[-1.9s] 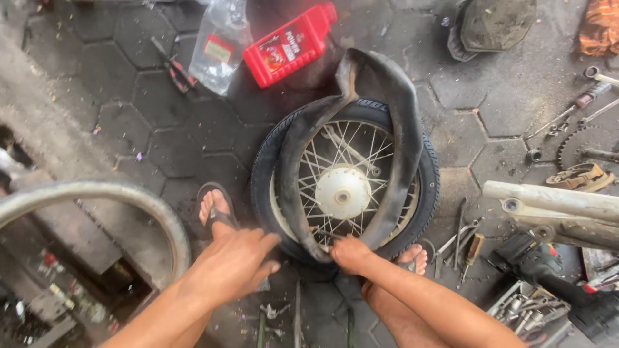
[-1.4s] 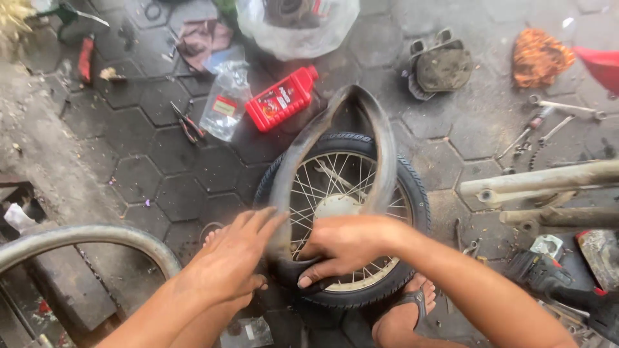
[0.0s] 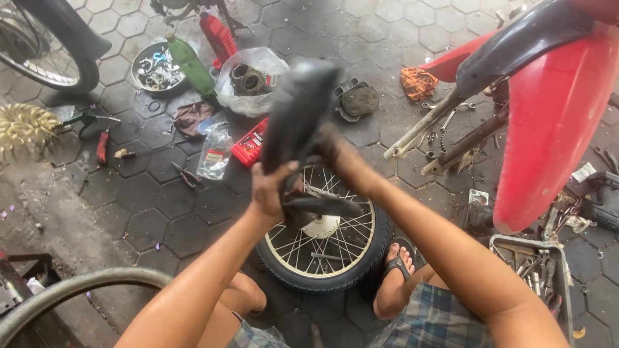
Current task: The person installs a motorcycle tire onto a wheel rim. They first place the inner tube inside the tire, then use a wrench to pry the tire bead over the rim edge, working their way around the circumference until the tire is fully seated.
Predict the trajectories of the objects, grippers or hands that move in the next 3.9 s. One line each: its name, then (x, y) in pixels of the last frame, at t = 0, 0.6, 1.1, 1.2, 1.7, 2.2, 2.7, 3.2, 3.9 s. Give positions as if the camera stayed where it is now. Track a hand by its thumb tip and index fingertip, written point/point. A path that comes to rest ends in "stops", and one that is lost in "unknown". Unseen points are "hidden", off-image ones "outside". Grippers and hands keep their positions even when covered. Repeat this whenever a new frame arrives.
black rubber inner tube: (300, 145) (245, 138) (286, 167) (296, 184) (334, 129) (309, 206) (359, 154) (352, 158) (365, 144)
left hand: (296, 160)/(290, 173) (236, 148)/(246, 153) (248, 155)/(251, 147) (249, 150)/(245, 153) (221, 189)/(220, 174) (313, 194)/(317, 181) (249, 221)/(245, 220) (304, 273)/(300, 275) (399, 255)/(390, 253)
right hand: (310, 150)/(302, 140) (302, 211)/(294, 189) (314, 166)/(316, 150) (334, 128)/(333, 128) (471, 80)/(435, 89) (312, 219)/(292, 147) (384, 101)/(395, 79) (353, 129)/(384, 111) (381, 113)/(414, 89)

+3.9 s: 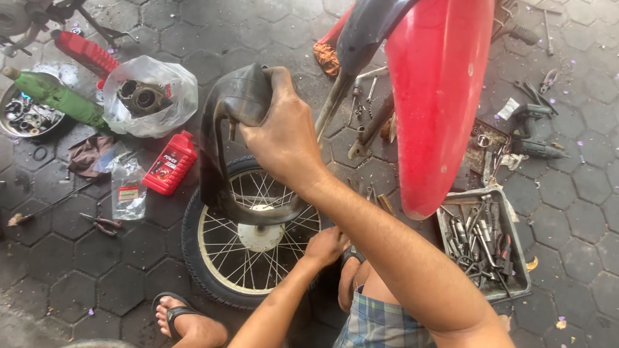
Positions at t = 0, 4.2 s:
spoked motorcycle wheel with tire: (260, 230) (273, 199)
left hand: (349, 235)/(342, 233) (265, 268)/(263, 256)

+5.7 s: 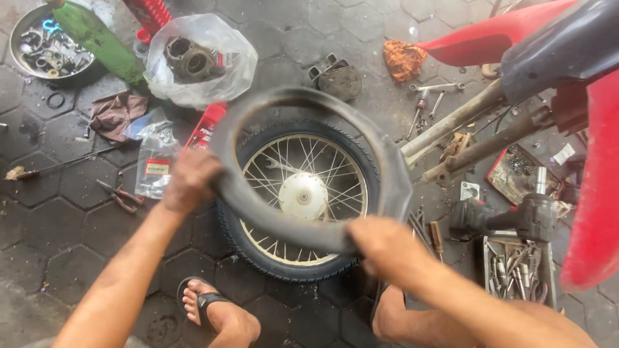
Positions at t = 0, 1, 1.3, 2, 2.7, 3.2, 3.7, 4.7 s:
black rubber inner tube: (309, 169) (293, 184) (293, 184) (289, 192) (289, 196) (289, 198) (289, 198) (286, 185)
left hand: (214, 164)/(222, 170) (235, 230)/(217, 212) (235, 239)/(228, 227) (223, 250)/(220, 246) (224, 268)/(223, 263) (220, 269)/(218, 263) (220, 270)/(219, 265) (249, 241)/(258, 235)
right hand: (373, 253)/(352, 225) (372, 198)/(381, 191) (374, 209)/(384, 200) (333, 277)/(327, 255) (347, 274)/(339, 260) (346, 284)/(340, 267) (299, 290)/(289, 267) (299, 259)/(301, 255)

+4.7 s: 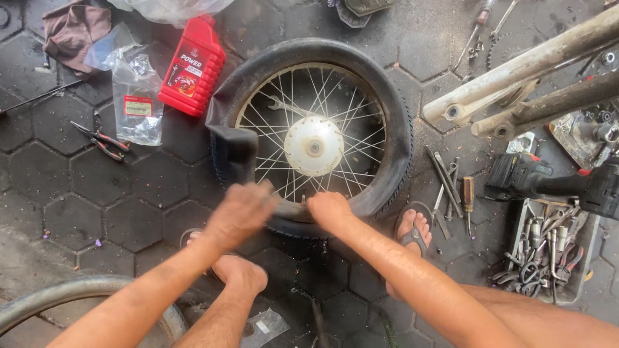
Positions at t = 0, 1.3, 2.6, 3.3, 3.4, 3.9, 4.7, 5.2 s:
left hand: (261, 202)/(271, 197) (285, 232)/(288, 225) (287, 235)/(288, 229) (277, 240)/(285, 229) (278, 237)/(283, 229) (280, 236)/(283, 233) (273, 242)/(286, 234) (279, 242)/(292, 235)
right hand: (317, 216)/(319, 212) (311, 231)/(311, 234) (260, 214)/(267, 212) (320, 238)/(313, 219) (321, 242)/(317, 225) (317, 235)/(319, 237) (311, 253)/(310, 240) (310, 253)/(312, 246)

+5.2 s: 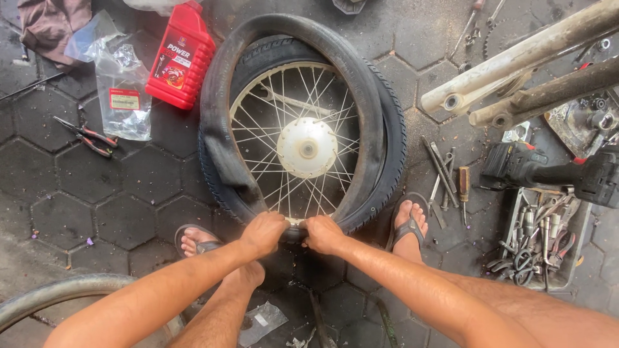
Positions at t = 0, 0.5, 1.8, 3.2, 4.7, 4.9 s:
left hand: (273, 235)/(285, 228) (280, 241)/(282, 232) (288, 243)/(294, 233) (290, 246)/(291, 241) (293, 246)/(297, 240) (294, 247)/(299, 242)
right hand: (303, 245)/(305, 237) (300, 257)/(298, 236) (310, 234)/(310, 218) stops

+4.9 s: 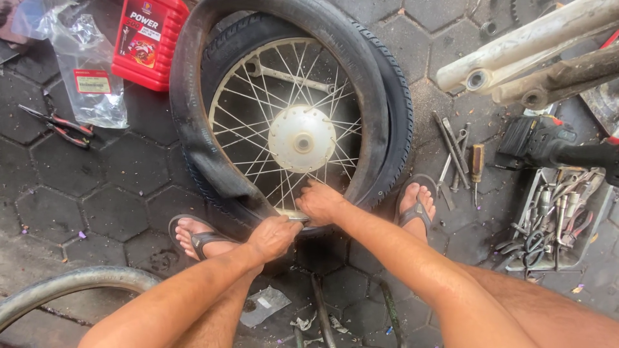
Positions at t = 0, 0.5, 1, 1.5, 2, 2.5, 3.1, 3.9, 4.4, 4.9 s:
black rubber inner tube: (280, 104) (276, 108) (277, 105) (277, 105) (282, 105) (287, 105) (288, 104) (286, 99) (289, 83) (295, 79)
spoked motorcycle wheel with tire: (302, 138) (299, 140) (300, 138) (300, 137) (303, 138) (308, 138) (307, 137) (305, 132) (298, 115) (303, 113)
left hand: (293, 237)/(298, 233) (294, 243)/(301, 230) (297, 241)/(299, 229) (299, 239)/(298, 232) (298, 237)/(298, 233) (296, 231)/(296, 232) (292, 232)/(293, 231) (287, 231)/(288, 231) (255, 213)/(254, 214) (260, 208)/(259, 210)
right hand: (311, 226)/(307, 206) (314, 226)/(309, 208) (315, 224)/(309, 206) (315, 217)/(310, 206) (313, 221)/(311, 210) (309, 223)/(308, 208) (305, 223)/(308, 209) (302, 215)/(302, 205) (277, 207)/(282, 195) (280, 194)/(281, 189)

